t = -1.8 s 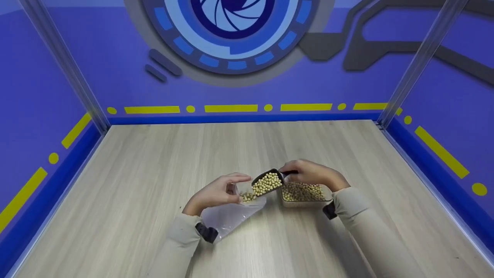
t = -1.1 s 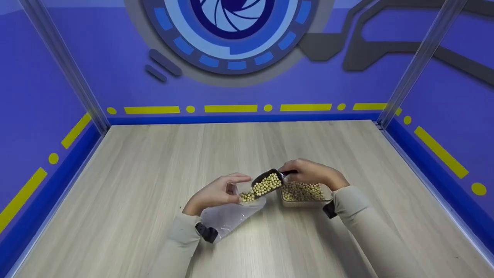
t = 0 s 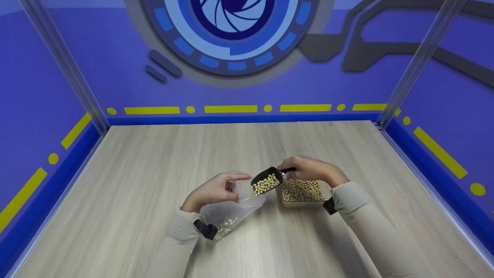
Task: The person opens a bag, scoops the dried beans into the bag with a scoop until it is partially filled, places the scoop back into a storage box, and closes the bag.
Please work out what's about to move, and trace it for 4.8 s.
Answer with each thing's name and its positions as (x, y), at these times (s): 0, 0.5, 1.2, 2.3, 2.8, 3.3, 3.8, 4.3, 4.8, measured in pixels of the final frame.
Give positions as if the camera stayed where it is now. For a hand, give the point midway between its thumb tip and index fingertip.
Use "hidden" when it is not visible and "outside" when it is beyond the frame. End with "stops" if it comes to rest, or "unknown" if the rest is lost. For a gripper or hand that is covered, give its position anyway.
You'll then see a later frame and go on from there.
black plastic scoop: (268, 180) (268, 179) (268, 179) (287, 170) (304, 170) (318, 175) stops
right hand: (283, 180) (282, 179) (282, 178) (302, 171) (320, 171) (332, 176) (334, 173) (334, 173) (329, 174)

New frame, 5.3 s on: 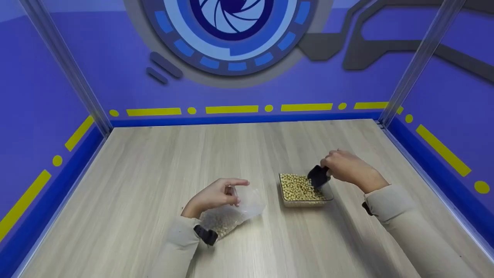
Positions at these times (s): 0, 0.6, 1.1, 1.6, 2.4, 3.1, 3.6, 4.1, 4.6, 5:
black plastic scoop: (319, 176) (320, 178) (317, 179) (315, 179) (313, 183) (310, 185) (309, 185) stops
right hand: (328, 173) (329, 175) (325, 176) (324, 178) (322, 183) stops

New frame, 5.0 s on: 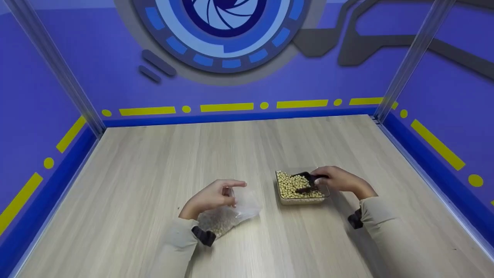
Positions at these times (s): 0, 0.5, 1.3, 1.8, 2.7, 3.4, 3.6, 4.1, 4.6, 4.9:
black plastic scoop: (303, 182) (303, 181) (302, 181) (302, 180) (302, 178) (302, 173) (302, 171) (298, 170) (287, 173) (279, 175)
right hand: (315, 181) (315, 180) (316, 180) (316, 180) (317, 179) (317, 175) (317, 174) (313, 173) (301, 175) (293, 177)

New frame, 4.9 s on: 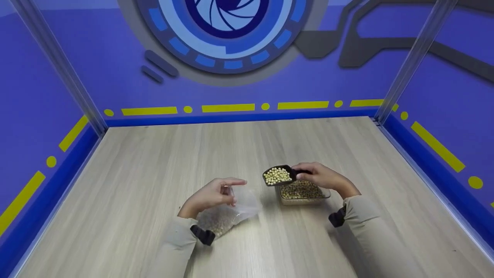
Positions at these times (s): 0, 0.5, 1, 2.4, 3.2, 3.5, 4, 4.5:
black plastic scoop: (280, 175) (270, 180) (265, 182) stops
right hand: (294, 177) (285, 180) (280, 181) (277, 177) stops

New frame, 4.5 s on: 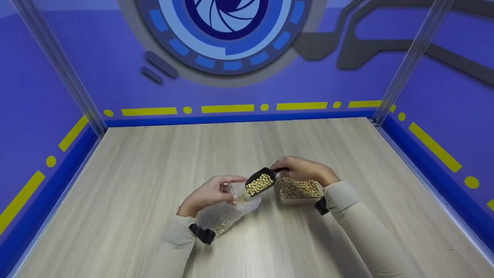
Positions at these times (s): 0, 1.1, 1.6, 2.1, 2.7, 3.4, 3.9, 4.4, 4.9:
black plastic scoop: (262, 181) (261, 181) (261, 181) (262, 177) (276, 174) (292, 173) (303, 173) (316, 173) (319, 175)
clear plastic zip bag: (228, 210) (228, 211) (227, 211) (227, 210) (222, 207) stops
left hand: (244, 192) (243, 193) (244, 193) (243, 191) (237, 188) (229, 184) stops
right hand: (276, 177) (276, 175) (276, 176) (278, 174) (291, 171) (305, 171) (316, 170) (329, 171) (329, 172)

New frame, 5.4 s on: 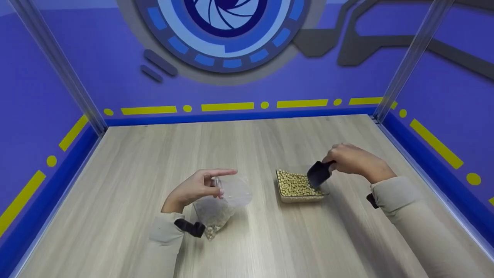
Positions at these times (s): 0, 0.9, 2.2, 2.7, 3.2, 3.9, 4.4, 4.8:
black plastic scoop: (320, 173) (317, 177) (313, 181) (312, 181) (311, 181) (306, 183) (303, 184) (301, 184)
right hand: (330, 171) (327, 175) (323, 178) (322, 178) (321, 179) (315, 183) stops

